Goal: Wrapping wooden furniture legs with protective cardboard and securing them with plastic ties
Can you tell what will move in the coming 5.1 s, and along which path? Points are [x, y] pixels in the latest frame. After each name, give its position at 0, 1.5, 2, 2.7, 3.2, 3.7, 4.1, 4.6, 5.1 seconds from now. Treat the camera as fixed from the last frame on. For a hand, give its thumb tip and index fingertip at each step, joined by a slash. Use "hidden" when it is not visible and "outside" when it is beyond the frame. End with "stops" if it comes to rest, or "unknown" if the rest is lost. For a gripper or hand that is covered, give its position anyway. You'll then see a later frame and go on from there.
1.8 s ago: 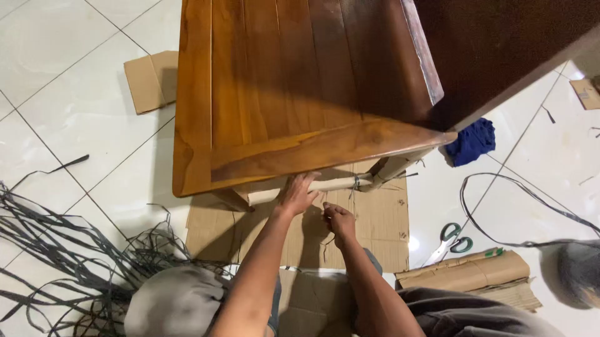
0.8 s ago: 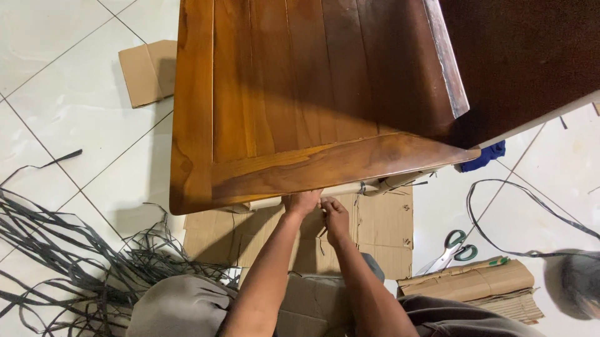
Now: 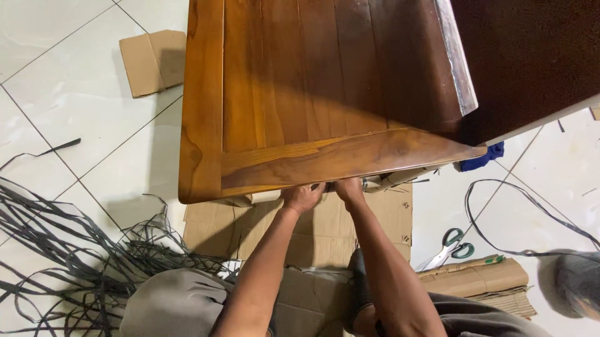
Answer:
short black plastic tie: [329, 188] [326, 203] [328, 194] [327, 188] [329, 184] [328, 182] [329, 183] [326, 185] [327, 188]
left hand: [319, 184]/[325, 176] [327, 197]/[325, 192] [318, 188]/[321, 185] [329, 183]/[327, 179] [333, 183]/[328, 183] [330, 182]/[329, 179] [328, 184]/[329, 180] [333, 190]/[331, 183] [324, 190]/[328, 185]
right hand: [336, 175]/[333, 174] [324, 200]/[324, 200] [329, 202]/[327, 207] [332, 201]/[328, 204] [334, 192]/[334, 193] [332, 188]/[334, 185] [333, 188]/[331, 189] [331, 190]/[331, 189] [332, 189]/[346, 187]

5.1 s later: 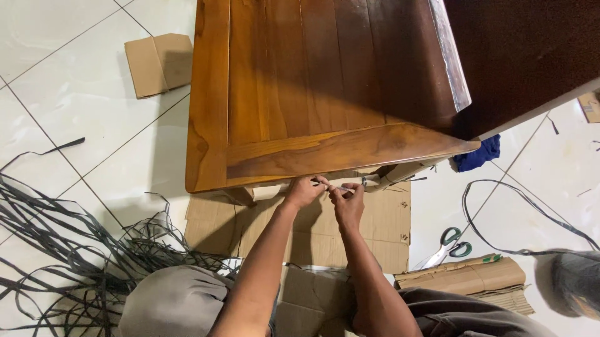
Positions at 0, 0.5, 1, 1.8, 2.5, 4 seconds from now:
left hand: [324, 188]/[328, 183] [324, 186]/[327, 182] [324, 185]/[328, 180] [324, 178]/[321, 178] [321, 185]/[313, 177] [322, 180]/[317, 169]
right hand: [332, 187]/[345, 186] [333, 185]/[343, 187] [332, 185]/[332, 186] [331, 186]/[329, 191] stops

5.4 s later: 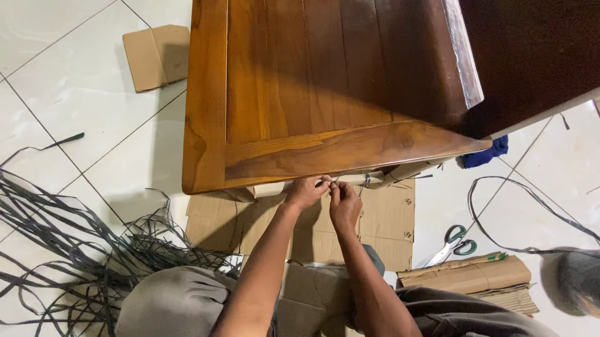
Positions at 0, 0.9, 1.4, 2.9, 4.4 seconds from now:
left hand: [326, 187]/[328, 184] [327, 185]/[330, 183] [326, 185]/[327, 183] [324, 181]/[320, 186] [250, 241]/[241, 234]
right hand: [335, 185]/[334, 188] [331, 187]/[331, 187] [331, 186]/[330, 186] [325, 205]/[324, 207] [299, 250]/[302, 245]

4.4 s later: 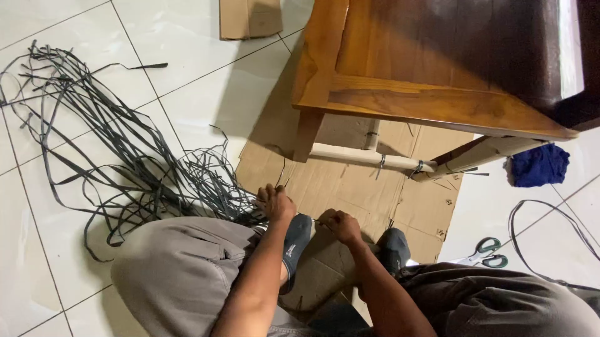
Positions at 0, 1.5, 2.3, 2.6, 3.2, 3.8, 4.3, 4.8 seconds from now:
short black plastic tie: [281, 180] [358, 208] [361, 182] [357, 178] [356, 169] stops
left hand: [288, 199]/[281, 191] [340, 218]/[340, 213] [346, 164]/[351, 150] [347, 164]/[352, 155] [350, 163]/[351, 157] [356, 151]/[353, 156] [357, 148]/[351, 141] [355, 150]/[352, 146]
right hand: [330, 221]/[332, 218] [377, 190]/[379, 190] [360, 184]/[364, 180] [358, 178]/[360, 176] [366, 160]/[361, 164] [361, 152]/[359, 163] [361, 155]/[358, 162] [357, 161]/[354, 163]

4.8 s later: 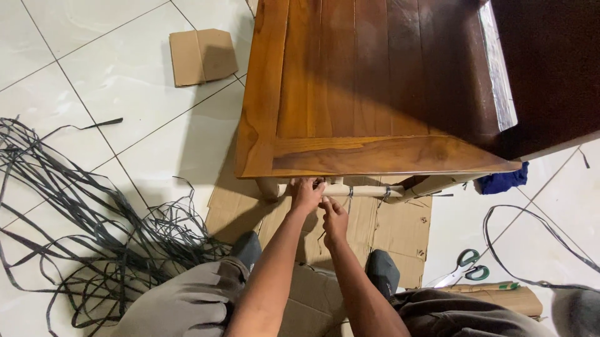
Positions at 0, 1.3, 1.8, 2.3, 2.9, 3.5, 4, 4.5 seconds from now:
right hand: [326, 198]/[324, 199] [326, 182]/[328, 187] [327, 184]/[328, 190] [347, 177]/[332, 185] [323, 209]/[331, 193] [321, 208]/[329, 194] [320, 204]/[320, 207] [326, 208]/[322, 210]

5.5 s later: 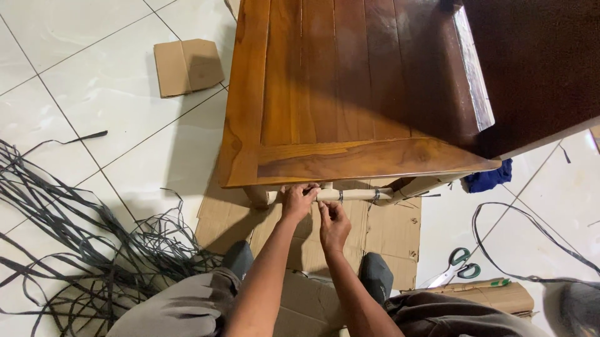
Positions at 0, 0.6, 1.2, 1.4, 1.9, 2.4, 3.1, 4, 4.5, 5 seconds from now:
right hand: [322, 205]/[323, 205] [319, 206]/[320, 206] [320, 205]/[320, 207] [321, 201]/[320, 203] [321, 199]/[321, 199] [323, 196]/[324, 197] [322, 196]/[321, 200] [322, 203]/[322, 207] [321, 205]/[321, 206] [322, 222]/[322, 223]

